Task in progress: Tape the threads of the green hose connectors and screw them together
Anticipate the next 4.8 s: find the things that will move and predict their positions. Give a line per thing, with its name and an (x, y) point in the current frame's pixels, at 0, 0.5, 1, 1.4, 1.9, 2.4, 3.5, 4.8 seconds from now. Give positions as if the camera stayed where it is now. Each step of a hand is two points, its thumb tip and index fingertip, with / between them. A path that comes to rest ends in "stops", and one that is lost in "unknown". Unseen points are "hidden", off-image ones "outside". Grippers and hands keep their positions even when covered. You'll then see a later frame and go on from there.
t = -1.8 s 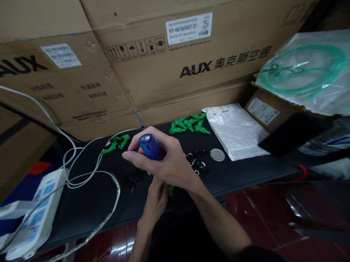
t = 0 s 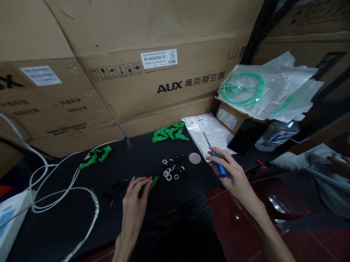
green Y-shaped hose connector: (151, 184) (151, 183) (152, 182) (147, 186) (150, 187) (151, 190) (144, 190) (146, 186)
left hand: (151, 183)/(152, 179) (152, 180)/(152, 178) (153, 181)/(153, 179) (150, 183)/(151, 182) (151, 185)/(152, 182) (149, 187)/(155, 181) (144, 184)/(145, 183) (147, 193)/(149, 183)
right hand: (213, 165)/(206, 159) (222, 169)/(206, 158) (164, 194)/(162, 179) (153, 195)/(152, 172) (152, 193)/(151, 179) (154, 189)/(152, 179) (153, 187)/(151, 184) (153, 185)/(150, 182)

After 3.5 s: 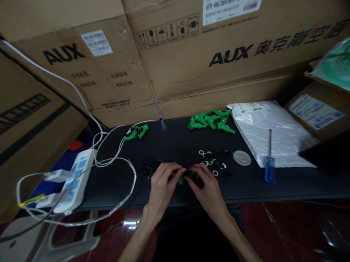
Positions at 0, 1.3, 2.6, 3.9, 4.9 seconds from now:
blue-handled screwdriver: (270, 161) (270, 161) (270, 161) (308, 124) (192, 140)
green Y-shaped hose connector: (180, 178) (181, 173) (185, 175) (189, 173) (189, 176)
left hand: (182, 172)/(182, 171) (181, 180)/(186, 171) (152, 188)/(153, 179) (183, 171)/(183, 160) (184, 174)/(184, 167)
right hand: (189, 176)/(187, 172) (189, 175)/(185, 170) (194, 178)/(192, 172) (330, 95)/(332, 98) (194, 105)/(185, 129)

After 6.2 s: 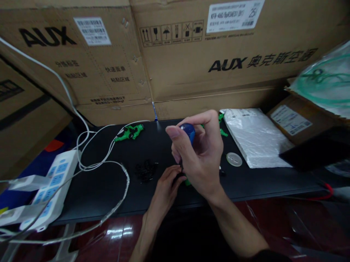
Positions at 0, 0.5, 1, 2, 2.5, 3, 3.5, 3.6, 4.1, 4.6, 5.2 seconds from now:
blue-handled screwdriver: (186, 136) (200, 142) (224, 137) (189, 155) (192, 147) (198, 144) (200, 145) (197, 144) (193, 145) (187, 140) (271, 163)
left hand: (184, 177)/(187, 173) (180, 178)/(183, 178) (179, 176)/(181, 176) (183, 177)/(182, 174) (181, 177)/(184, 172) (179, 174)/(178, 173) (176, 173)/(177, 174) (176, 173)/(177, 177) (176, 173)/(175, 178) (178, 177)/(182, 176) (179, 174)/(184, 173)
right hand: (166, 130)/(185, 131) (185, 133)/(181, 137) (179, 154)/(187, 138) (177, 135)/(178, 135) (183, 132)/(177, 138) (154, 158)/(160, 147) (149, 161)/(166, 156) (149, 161)/(164, 156) (144, 167)/(160, 158) (160, 136)/(172, 144) (269, 174)/(256, 162)

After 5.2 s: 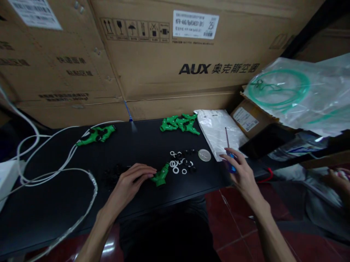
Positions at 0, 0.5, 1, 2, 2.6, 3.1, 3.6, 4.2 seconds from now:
blue-handled screwdriver: (230, 156) (221, 156) (221, 156) (214, 154) (152, 161) (144, 167) (148, 165) (129, 178)
small black valve knob: hidden (142, 163) (137, 164) (113, 185) (113, 183) (114, 182) (108, 174) (111, 175)
left hand: (150, 176)/(156, 174) (139, 162)/(142, 159) (133, 162)/(135, 155) (124, 183)/(124, 174) (124, 181)/(122, 175) (123, 182)/(123, 175) (107, 177)/(109, 170) (108, 179)/(108, 173)
right hand: (229, 166)/(219, 157) (228, 169)/(220, 155) (224, 162)/(221, 156) (232, 143)/(234, 139) (158, 141)/(156, 159) (133, 156)/(134, 166) (127, 147)/(134, 155) (111, 177)/(114, 180)

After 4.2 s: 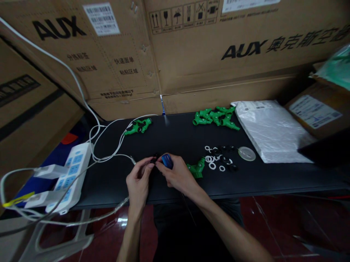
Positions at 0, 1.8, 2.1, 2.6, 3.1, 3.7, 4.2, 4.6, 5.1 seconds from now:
blue-handled screwdriver: (170, 166) hidden (272, 152) (273, 157) stops
green Y-shaped hose connector: (196, 170) (196, 170) (196, 170) (195, 167) (186, 175) (194, 184) (188, 170) (189, 168) (194, 172)
black connector collar with white washer: hidden hidden hidden hidden hidden (195, 182) (192, 173) (192, 172) (187, 180)
left hand: (152, 163)/(151, 159) (187, 178)/(189, 172) (189, 180)/(191, 171) (196, 182)/(202, 176) (183, 188)/(191, 182) (199, 185)/(196, 176) (188, 187)/(183, 185) (187, 180)/(179, 172) (191, 181)/(186, 171)

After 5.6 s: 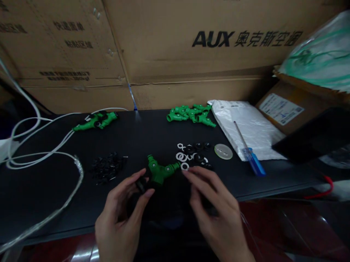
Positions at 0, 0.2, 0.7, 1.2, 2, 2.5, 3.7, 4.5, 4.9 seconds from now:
black connector collar with white washer: (142, 185) (148, 189) (150, 186) (149, 186) (153, 190) (155, 191) (150, 194) (169, 182) (179, 179)
round roll of thread tape: (223, 151) (223, 151) (226, 147) (228, 143) (181, 187) (181, 186) (184, 182) (192, 181) (203, 177)
left hand: (149, 189)/(138, 176) (154, 193)/(148, 177) (156, 192)/(149, 175) (154, 192)/(149, 175) (158, 197)/(153, 180) (160, 198)/(155, 181) (156, 199)/(150, 181) (171, 192)/(175, 186) (185, 185)/(186, 182)
right hand: (196, 186)/(184, 171) (226, 159)/(230, 146) (218, 148)/(225, 141) (219, 146)/(229, 142) (167, 195)/(170, 202) (168, 192)/(168, 198) (171, 186)/(170, 193) (184, 184)/(177, 173) (198, 177)/(189, 170)

